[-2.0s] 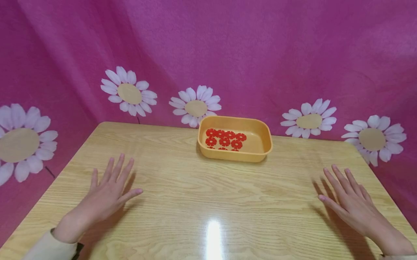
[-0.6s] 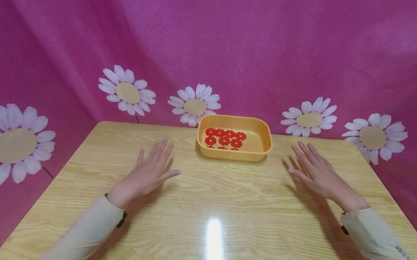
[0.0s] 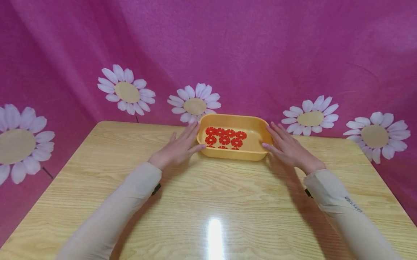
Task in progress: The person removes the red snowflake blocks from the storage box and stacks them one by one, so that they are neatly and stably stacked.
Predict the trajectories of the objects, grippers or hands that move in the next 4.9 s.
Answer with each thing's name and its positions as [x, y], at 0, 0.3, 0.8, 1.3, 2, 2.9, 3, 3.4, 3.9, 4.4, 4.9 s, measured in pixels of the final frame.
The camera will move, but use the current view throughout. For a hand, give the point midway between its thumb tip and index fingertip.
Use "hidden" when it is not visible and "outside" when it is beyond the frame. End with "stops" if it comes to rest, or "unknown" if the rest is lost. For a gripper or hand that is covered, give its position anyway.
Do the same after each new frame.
yellow plastic storage box: [235, 137] [234, 137] [234, 138] [233, 145] [230, 160] [228, 181] [229, 183] [228, 190] stops
left hand: [206, 134] [209, 131] [209, 131] [208, 139] [202, 157] [197, 179] [197, 182] [195, 190] stops
right hand: [265, 135] [262, 133] [263, 134] [264, 140] [263, 156] [264, 177] [264, 180] [265, 187] [265, 188] [254, 189] [239, 193]

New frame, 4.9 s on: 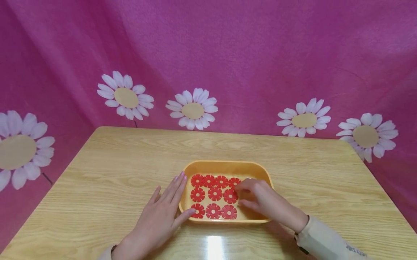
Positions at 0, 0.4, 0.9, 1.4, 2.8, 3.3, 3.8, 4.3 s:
red snowflake block: [230, 196] [229, 195] [230, 195] [230, 196] [301, 185] [303, 193] stops
right hand: [237, 193] [234, 192] [234, 194] [234, 195] [301, 185] [303, 194] [304, 190] [278, 172]

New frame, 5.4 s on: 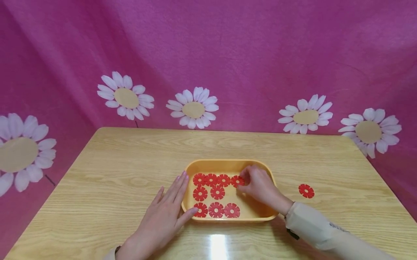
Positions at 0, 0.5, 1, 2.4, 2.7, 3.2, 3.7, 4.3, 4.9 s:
red snowflake block: [237, 181] [237, 182] [237, 184] [283, 171] [296, 176] [307, 188] stops
right hand: [241, 179] [240, 180] [239, 182] [285, 171] [297, 176] [306, 187] [306, 190] [307, 190] [297, 177]

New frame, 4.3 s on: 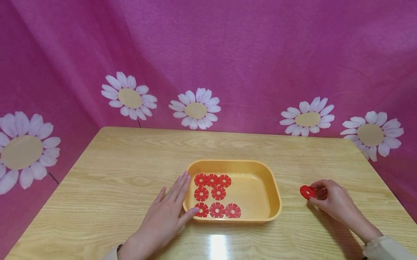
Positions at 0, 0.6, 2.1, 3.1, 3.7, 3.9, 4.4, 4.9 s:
red snowflake block: [233, 211] [233, 211] [233, 211] [233, 212] [230, 211] [230, 211] [238, 196] [258, 181]
right hand: [308, 192] [298, 179] [238, 201] [236, 205] [234, 206] [235, 205] [244, 192] [264, 178]

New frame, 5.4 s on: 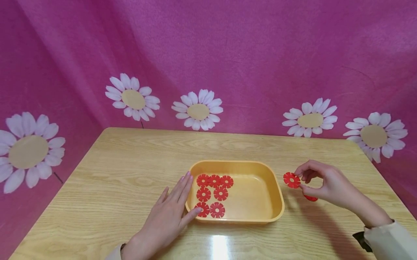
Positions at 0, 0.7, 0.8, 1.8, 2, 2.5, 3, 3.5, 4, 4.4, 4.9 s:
red snowflake block: [292, 180] [312, 191] stops
right hand: [296, 179] [315, 190] [316, 190] [313, 191] [314, 191] [304, 184] [272, 182] [238, 195] [224, 203] [223, 203] [222, 206]

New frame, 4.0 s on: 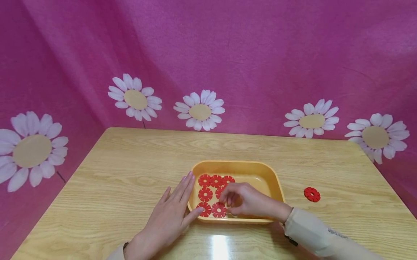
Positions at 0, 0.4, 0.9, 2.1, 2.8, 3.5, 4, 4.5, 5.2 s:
red snowflake block: [219, 210] [219, 210] [219, 211] [230, 194] [264, 180] [300, 178] [313, 189] [313, 194] [312, 194]
right hand: [226, 203] [224, 203] [224, 206] [237, 191] [271, 177] [304, 178] [317, 187] [317, 192] [316, 192]

